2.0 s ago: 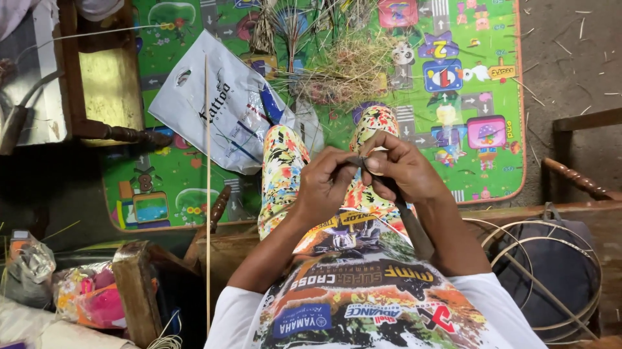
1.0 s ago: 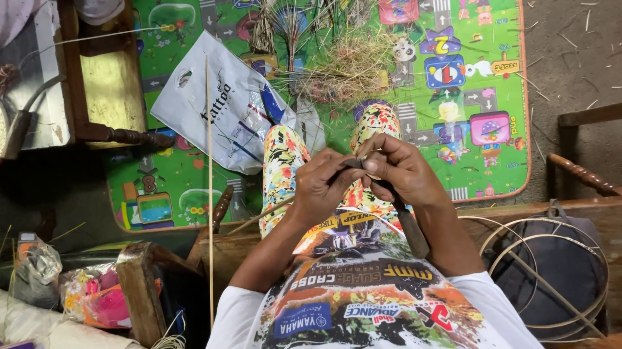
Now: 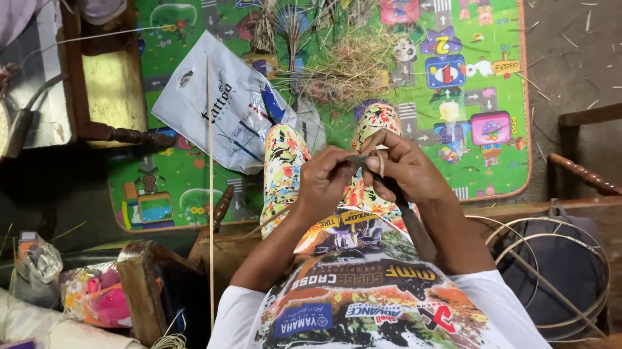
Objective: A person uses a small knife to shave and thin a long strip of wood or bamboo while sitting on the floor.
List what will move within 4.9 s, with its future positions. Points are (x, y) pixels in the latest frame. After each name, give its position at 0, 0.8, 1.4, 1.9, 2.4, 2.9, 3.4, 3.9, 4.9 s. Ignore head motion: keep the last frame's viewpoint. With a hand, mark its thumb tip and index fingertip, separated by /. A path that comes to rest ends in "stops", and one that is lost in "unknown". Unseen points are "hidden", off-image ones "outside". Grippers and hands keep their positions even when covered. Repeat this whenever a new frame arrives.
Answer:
short pale bamboo strip: (311, 197) (298, 192) (292, 195) (288, 192) (285, 190) (344, 154) (295, 195) (293, 191) (304, 199)
left hand: (351, 161)/(357, 154) (362, 168)/(362, 151) (347, 169)/(359, 159) (357, 171)/(360, 160) (359, 168)/(356, 170) (349, 159)/(355, 151) (363, 168)/(363, 155) (363, 166)/(360, 165) (369, 167)/(359, 168)
right hand: (370, 162)/(363, 149) (367, 166)/(361, 150) (367, 172)/(361, 156) (368, 166)/(359, 159) (374, 162)/(365, 156) (382, 155)/(367, 138) (369, 165)/(365, 150) (369, 162)/(363, 155) (373, 161)/(369, 156)

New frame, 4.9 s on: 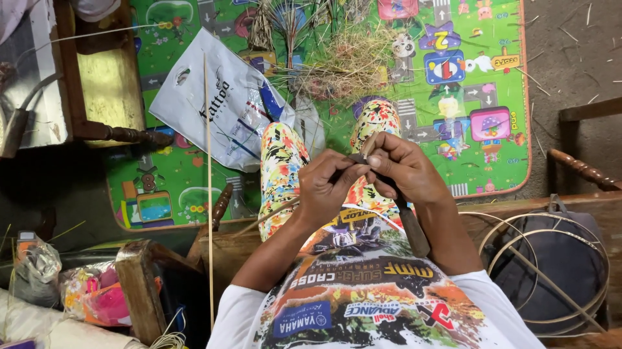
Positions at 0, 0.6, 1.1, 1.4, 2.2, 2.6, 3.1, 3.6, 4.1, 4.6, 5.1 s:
small knife with dark handle: (401, 202) (404, 200) (401, 200) (400, 197) (418, 187) (400, 164) (384, 140) (429, 124) (424, 126) (422, 130) (417, 136)
short pale bamboo strip: (301, 198) (294, 193) (289, 188) (288, 182) (289, 191) (311, 139) (305, 146) (385, 131) (366, 119) (365, 125) (346, 133)
left hand: (366, 165)/(356, 166) (352, 164)/(357, 157) (362, 165)/(356, 163) (362, 161)/(355, 166) (357, 171)/(345, 181) (303, 142)/(300, 161) (173, 145)/(195, 168) (278, 141)/(259, 157) (235, 112)/(267, 99) (285, 131)/(269, 111) (289, 131)/(267, 121)
right hand: (371, 159)/(366, 154) (370, 166)/(361, 150) (368, 161)/(360, 151) (369, 156)/(361, 151) (383, 119)/(381, 113) (385, 117)/(384, 100) (361, 145)/(367, 137) (405, 133)/(417, 128) (402, 131)/(413, 129) (402, 131)/(412, 129) (398, 140)/(407, 138)

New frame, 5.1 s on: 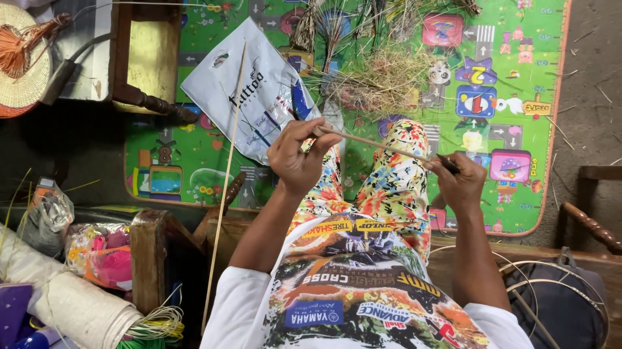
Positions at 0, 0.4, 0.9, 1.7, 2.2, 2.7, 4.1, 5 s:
small knife with dark handle: (448, 164) (444, 167) (443, 168) (443, 174) (447, 176) (424, 179) (528, 334) (563, 165)
short pale bamboo strip: (384, 147) (382, 147) (385, 150) (384, 160) (386, 162) (366, 170) hidden hidden
long brown bamboo strip: (535, 319) (535, 319) (535, 319) (535, 319) (535, 319) (535, 319) (561, 346) (574, 135)
left hand: (339, 135)/(320, 121) (340, 133)/(323, 122) (350, 143)/(332, 126) (343, 153)/(334, 140) (347, 155)/(338, 145) (379, 185)/(381, 156) (266, 240)/(265, 246) (312, 179)/(309, 162)
right hand: (428, 164)/(437, 164) (423, 165)/(432, 164) (423, 165)/(432, 166) (424, 174)/(432, 176) (426, 174)/(434, 175) (403, 179)/(412, 177) (512, 305)/(510, 299) (611, 150)/outside

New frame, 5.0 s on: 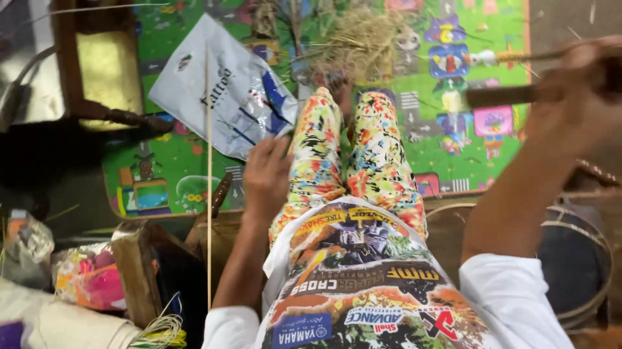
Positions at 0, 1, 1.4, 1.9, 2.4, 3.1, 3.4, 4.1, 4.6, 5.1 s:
small knife with dark handle: (539, 93) (424, 80) (388, 76) (379, 62) (419, 55) (414, 39) (416, 37) (408, 50) (445, 23) (467, 30)
long brown bamboo strip: (544, 55) (316, 104) (290, 91) (288, 35) (341, 55) (354, 34) (355, 31) (365, 14) (392, 7) (416, 8)
left hand: (291, 156)/(284, 138) (251, 179)/(266, 184) (296, 138)/(309, 137) (306, 105)/(312, 103) (341, 124)/(348, 126) (340, 121)/(351, 119) (342, 123)/(353, 122) (345, 125)/(355, 117) (347, 146)/(358, 109) (364, 139)/(378, 99)

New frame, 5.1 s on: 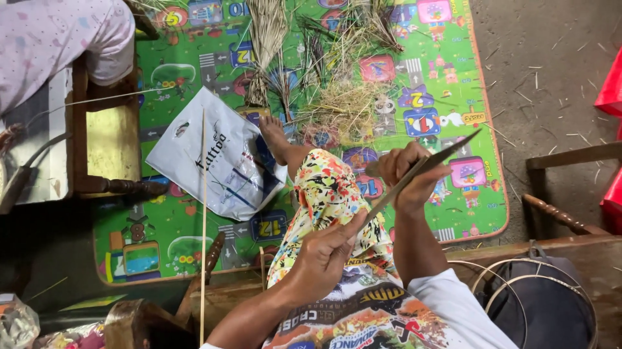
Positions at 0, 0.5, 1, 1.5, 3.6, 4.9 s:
small knife with dark handle: (428, 162) (416, 171) (411, 169) (443, 135) (371, 200) (360, 173)
long brown bamboo strip: (384, 201) (389, 189) (405, 157) (428, 149) (281, 123) (322, 118)
left hand: (353, 241)/(362, 211) (360, 217)/(365, 202) (349, 226)/(362, 231) (321, 246)/(330, 256) (262, 74)/(267, 81) (323, 95)/(321, 111)
right hand: (443, 171)/(403, 173) (435, 186)/(387, 184) (403, 162)/(390, 173) (462, 136)/(418, 149) (367, 175)/(368, 178) (339, 169)/(342, 169)

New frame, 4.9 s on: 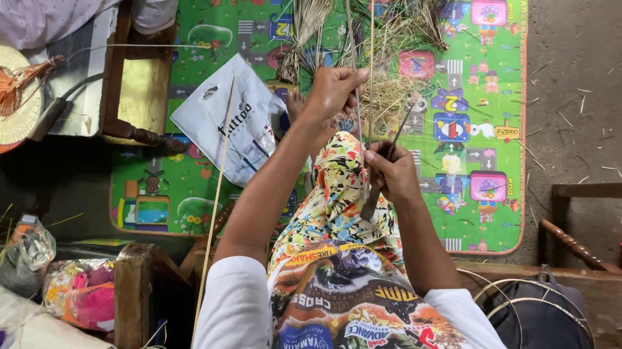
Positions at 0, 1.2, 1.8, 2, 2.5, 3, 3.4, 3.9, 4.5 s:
small knife with dark handle: (387, 161) (390, 160) (391, 165) (394, 166) (410, 174) (431, 198) (426, 181) (428, 143) (421, 151)
long brown bamboo strip: (360, 97) (369, 94) (374, 98) (375, 93) (392, 98) (375, 107) (360, 127) (390, 108) (415, 117)
left hand: (366, 73)/(361, 90) (373, 88)/(372, 99) (383, 93)/(379, 106) (386, 92)/(382, 107) (402, 98)/(392, 110) (379, 116)/(379, 130) (368, 130)/(366, 136) (353, 153)/(356, 156) (346, 161)/(350, 168)
right hand: (366, 153)/(369, 153) (368, 155)/(373, 153) (365, 158)/(372, 155) (369, 160)/(376, 156) (387, 170)/(393, 169) (417, 183)/(421, 187) (412, 161)/(423, 165) (431, 131)/(420, 138) (428, 117)/(427, 104)

